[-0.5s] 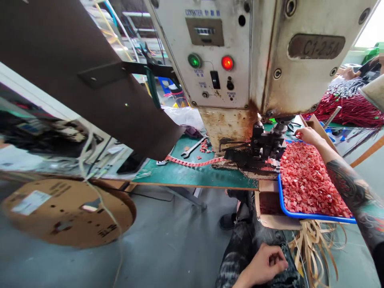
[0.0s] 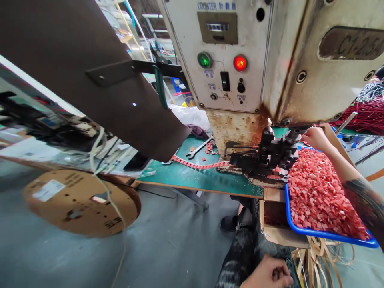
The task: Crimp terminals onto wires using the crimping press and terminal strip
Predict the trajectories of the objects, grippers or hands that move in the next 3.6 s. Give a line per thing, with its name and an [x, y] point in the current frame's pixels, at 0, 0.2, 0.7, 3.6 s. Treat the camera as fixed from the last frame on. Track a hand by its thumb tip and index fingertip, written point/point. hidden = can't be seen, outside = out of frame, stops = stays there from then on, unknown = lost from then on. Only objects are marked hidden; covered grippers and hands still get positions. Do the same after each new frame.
left hand: [293, 285]/[289, 287] [293, 284]/[288, 285] [296, 285]/[290, 287] [242, 229]/[251, 228]

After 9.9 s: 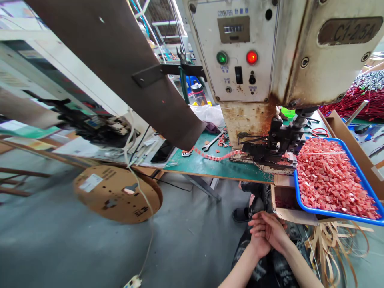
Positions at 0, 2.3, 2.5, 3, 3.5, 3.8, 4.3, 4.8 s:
left hand: [266, 216]/[275, 222] [263, 216]/[277, 217] [263, 215]/[277, 219] [264, 215]/[275, 222] [267, 212]/[275, 218] [266, 210]/[270, 222] [243, 148]/[244, 152] [247, 148]/[244, 152]
right hand: [261, 218]/[253, 217] [267, 225]/[259, 226] [278, 231]/[267, 227] [284, 236]/[263, 228] [293, 228]/[287, 237] [318, 159]/[312, 162] [302, 154]/[303, 158] [302, 153]/[303, 158]

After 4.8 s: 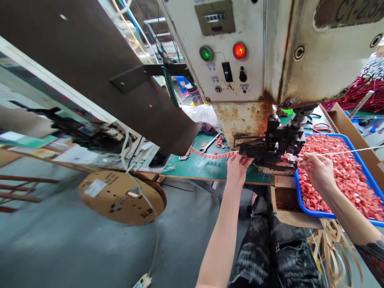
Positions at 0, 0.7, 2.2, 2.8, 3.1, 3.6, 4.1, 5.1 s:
small red terminal: hidden hidden [318, 200] [307, 220] [311, 229] [311, 233] [314, 235] [300, 221]
right hand: [303, 153]/[305, 159] [306, 156]/[307, 159] [337, 183]/[321, 171] [321, 229]/[319, 213] [314, 234]/[315, 223] [311, 239]/[315, 235] [309, 243]/[318, 246] [300, 224]/[306, 234]

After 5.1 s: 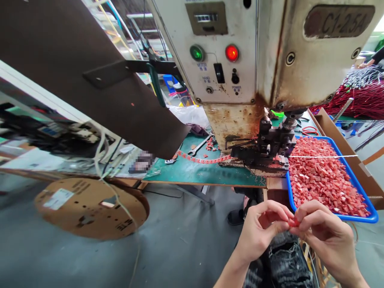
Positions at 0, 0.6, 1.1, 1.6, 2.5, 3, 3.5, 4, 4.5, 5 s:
small red terminal: [293, 223] [273, 230] [250, 240] [244, 255] hidden hidden hidden hidden hidden hidden
hex key set in red holder: [170, 160] [170, 160] [170, 160] [170, 160] [170, 160] [170, 160] [166, 159] [70, 251] [250, 236] [265, 240]
left hand: [294, 226]/[288, 225] [273, 235]/[274, 234] [251, 243]/[252, 241] [247, 257]/[245, 256] [255, 217]/[257, 217] [165, 175]/[174, 173] [168, 160]/[165, 158] [91, 235]/[92, 233] [265, 242]/[257, 244] [274, 238]/[272, 245]
right hand: [292, 226]/[299, 235] [275, 236]/[277, 240] [251, 244]/[251, 247] [243, 257]/[248, 260] [333, 208]/[323, 195] unknown

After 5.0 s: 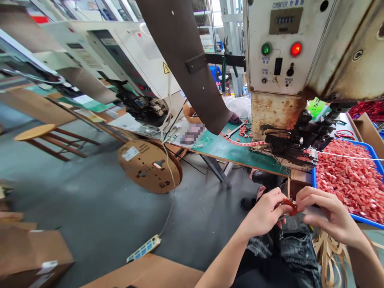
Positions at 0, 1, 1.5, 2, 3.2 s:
hex key set in red holder: [289, 206] [305, 212] [295, 215] [291, 212] [290, 210]
single metal hex key: hidden [370, 166] [337, 143] hidden [333, 150]
left hand: [296, 207]/[292, 215] [311, 212]/[305, 221] [302, 217]/[298, 226] [297, 215]/[294, 223] [297, 213]/[293, 221]
right hand: [300, 212]/[298, 212] [370, 165]/[370, 167] [331, 148]/[332, 149] [317, 142]/[334, 146] [325, 148]/[324, 156]

